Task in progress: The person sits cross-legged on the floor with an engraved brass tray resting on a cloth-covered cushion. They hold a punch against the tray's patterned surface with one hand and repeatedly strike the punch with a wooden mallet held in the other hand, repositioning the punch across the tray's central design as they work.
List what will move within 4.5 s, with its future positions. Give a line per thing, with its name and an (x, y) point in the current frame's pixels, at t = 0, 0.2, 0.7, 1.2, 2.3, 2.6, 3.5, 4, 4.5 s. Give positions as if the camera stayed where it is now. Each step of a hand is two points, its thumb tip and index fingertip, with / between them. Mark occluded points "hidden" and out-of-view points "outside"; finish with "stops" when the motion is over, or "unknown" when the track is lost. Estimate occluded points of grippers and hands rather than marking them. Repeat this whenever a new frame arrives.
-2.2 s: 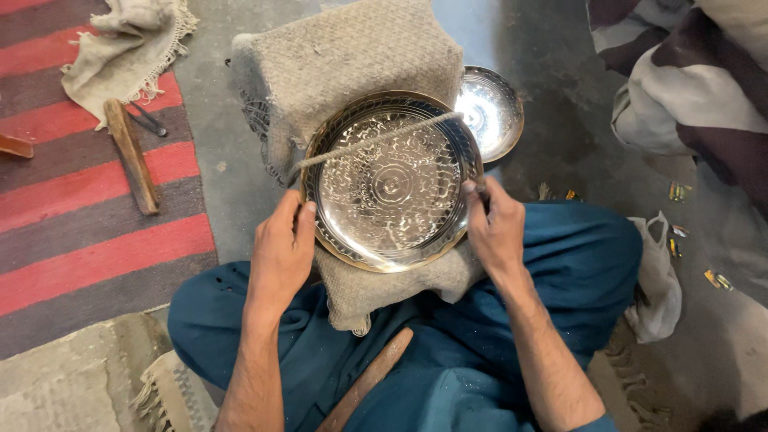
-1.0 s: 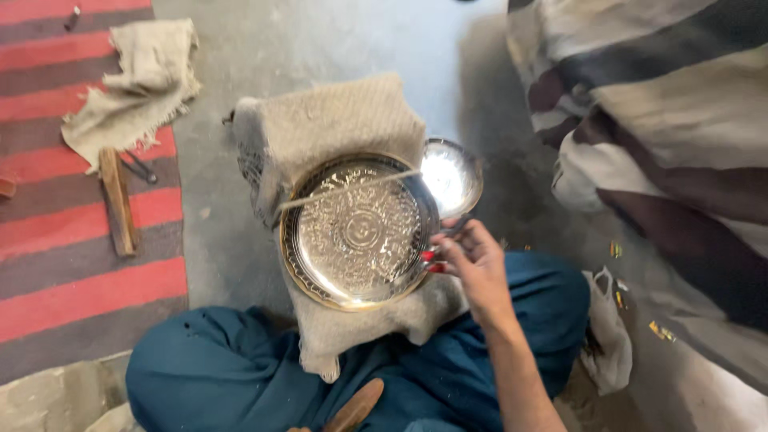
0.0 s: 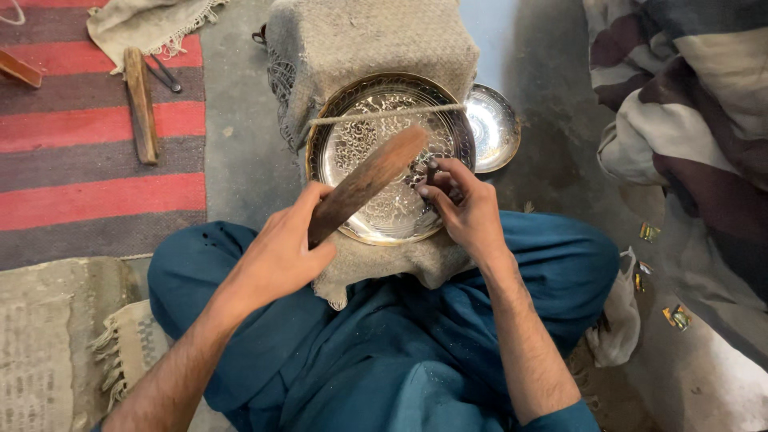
wooden stick mallet: (342, 202) (343, 197) (333, 199) (334, 194) (327, 167) (326, 169) (321, 171) (336, 161) (319, 173)
small dark metal punch: (431, 173) (430, 173) (466, 163) (438, 172) (440, 179) (443, 172) stops
left hand: (328, 241)/(331, 193) (327, 232)/(331, 189) (324, 234)/(325, 195) (321, 226)/(327, 179) (331, 182)/(365, 127) (320, 189)/(351, 133) (320, 175)/(358, 126) stops
right hand: (424, 190)/(432, 164) (424, 188)/(431, 165) (458, 174)/(462, 154) (431, 189)/(436, 165) stops

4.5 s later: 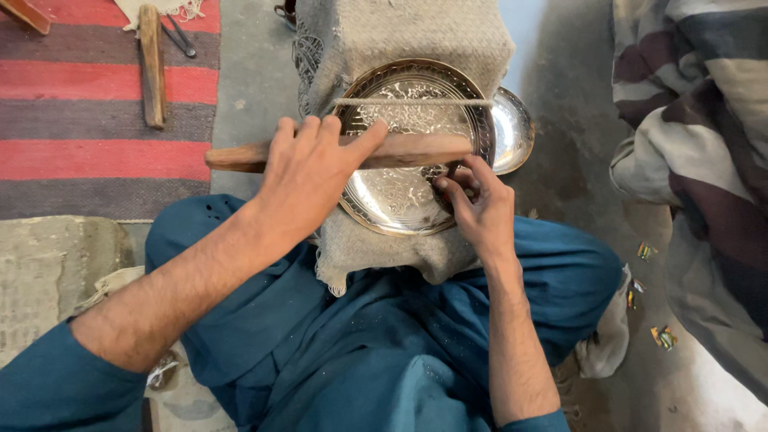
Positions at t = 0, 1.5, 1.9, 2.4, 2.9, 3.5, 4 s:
wooden stick mallet: (340, 154) (365, 142) (340, 125) (388, 125) (346, 132) (344, 136) (356, 124)
small dark metal punch: (450, 169) (456, 183) (453, 183) (454, 179) (451, 182) (450, 178) (450, 175)
left hand: (334, 158)/(384, 109) (346, 164)/(391, 108) (350, 128)/(408, 95) (353, 144)/(403, 95) (347, 131)/(400, 99) (342, 141)/(395, 96) (344, 141)/(396, 91)

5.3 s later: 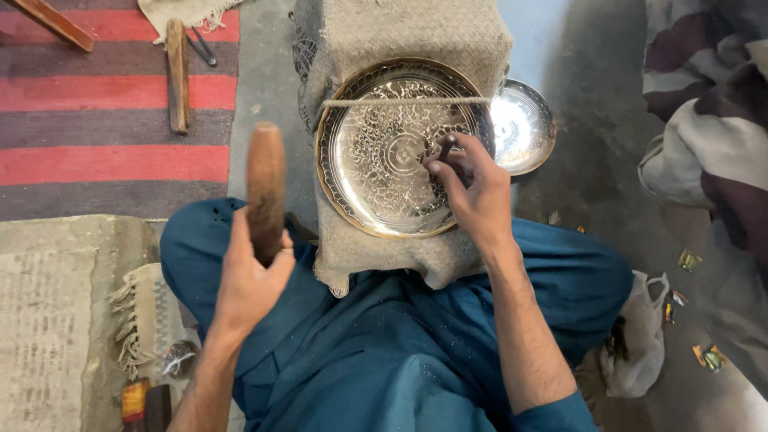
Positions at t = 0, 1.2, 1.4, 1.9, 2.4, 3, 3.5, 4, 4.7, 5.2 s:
wooden stick mallet: (265, 216) (345, 139) (349, 135) (324, 136) (329, 132) (345, 99) (329, 167) (335, 169) (337, 150) (317, 154)
small dark metal punch: (444, 151) (440, 151) (441, 151) (439, 153) (439, 152) (440, 150) (475, 154) (440, 161) stops
left hand: (287, 247)/(271, 218) (323, 158)/(363, 97) (322, 153)/(364, 92) (319, 144)/(364, 92) (314, 142)/(357, 91) (318, 130)/(363, 68) (316, 202)/(325, 140) (317, 201)/(329, 141) (323, 172)/(363, 111) (318, 163)/(359, 107)
right hand: (436, 166)/(445, 138) (428, 162)/(444, 138) (427, 163)/(443, 140) (428, 164)/(442, 139) (432, 164)/(443, 138) (431, 161)/(444, 137) (464, 163)/(475, 138) (432, 175)/(442, 149) (425, 174)/(442, 149) (424, 173)/(439, 150)

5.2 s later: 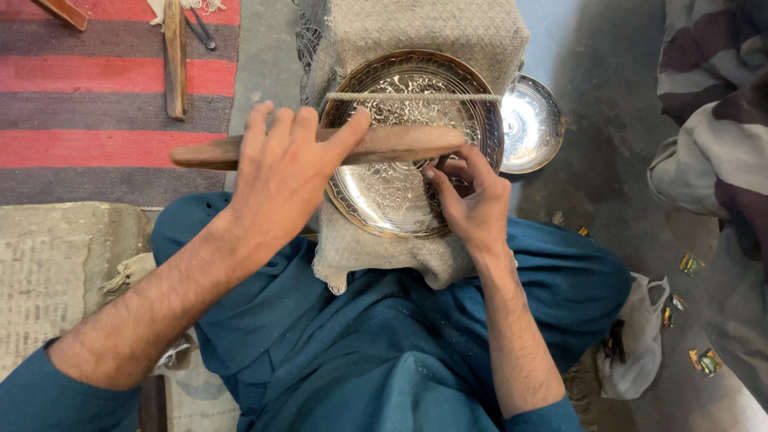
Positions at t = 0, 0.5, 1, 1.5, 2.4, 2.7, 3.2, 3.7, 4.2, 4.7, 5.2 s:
wooden stick mallet: (319, 148) (352, 130) (316, 138) (336, 127) (344, 153) (353, 151) (339, 131) (369, 117) (359, 124) (370, 123) (338, 122)
small dark metal punch: (440, 162) (440, 159) (441, 158) (445, 153) (466, 158) (457, 162) (457, 160) (452, 163) (459, 158) stops
left hand: (319, 157)/(364, 100) (317, 150)/(363, 98) (313, 144)/(360, 96) (318, 154)/(354, 88) (326, 185)/(344, 123) (331, 183)/(354, 125) (325, 155)/(365, 93) (330, 133)/(387, 82) (339, 149)/(381, 83) (343, 139)/(392, 82) (338, 129)/(391, 81)
right hand: (428, 170)/(444, 146) (428, 173)/(444, 144) (431, 172)/(444, 142) (434, 167)/(448, 142) (450, 170)/(461, 145) (444, 173)/(459, 151) (441, 172)/(461, 151) (442, 174)/(454, 152) (442, 168)/(461, 151) stops

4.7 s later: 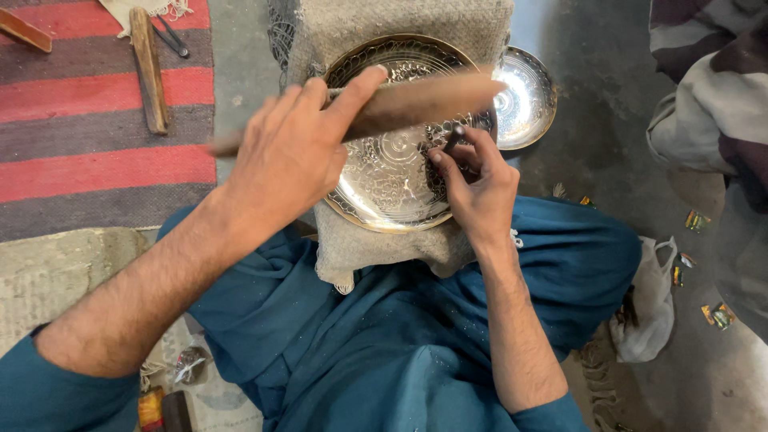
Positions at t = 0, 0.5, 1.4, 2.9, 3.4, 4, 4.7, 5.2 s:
wooden stick mallet: (356, 116) (324, 119) (325, 103) (333, 132) (349, 129) (346, 122) (343, 122) (307, 130)
small dark metal punch: (452, 139) (452, 142) (449, 140) (448, 150) (446, 150) stops
left hand: (331, 136)/(374, 72) (325, 127)/(372, 70) (319, 118)/(364, 60) (319, 160)/(350, 86) (314, 145)/(361, 97) (318, 144)/(356, 78) (309, 138)/(354, 91) (306, 133)/(354, 82)

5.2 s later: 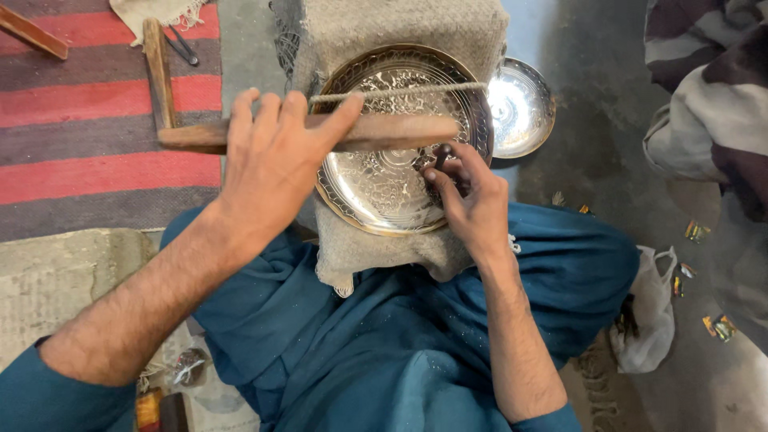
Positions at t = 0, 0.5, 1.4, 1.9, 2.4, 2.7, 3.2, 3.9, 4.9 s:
wooden stick mallet: (310, 133) (327, 135) (324, 259) (308, 358) (308, 358) (308, 358) (308, 358) (283, 312) (282, 212)
small dark metal punch: (440, 157) (446, 153) (533, 146) (504, 116) (516, 114) (525, 113) (540, 110) (377, 150) (370, 151)
left hand: (309, 138)/(357, 90) (311, 156)/(350, 94) (299, 289)/(332, 237) (309, 273)/(307, 259) (337, 201)/(322, 196) (314, 118)/(314, 100) (312, 311)/(303, 307) (313, 328)/(307, 299) (295, 243)/(271, 177)
right hand: (433, 172)/(444, 144) (434, 167)/(446, 142) (527, 145)/(543, 133) (500, 102)/(490, 93) (485, 87)/(471, 102) (486, 92)/(476, 107) (524, 129)/(523, 115) (383, 167)/(383, 155) (378, 172)/(364, 143)

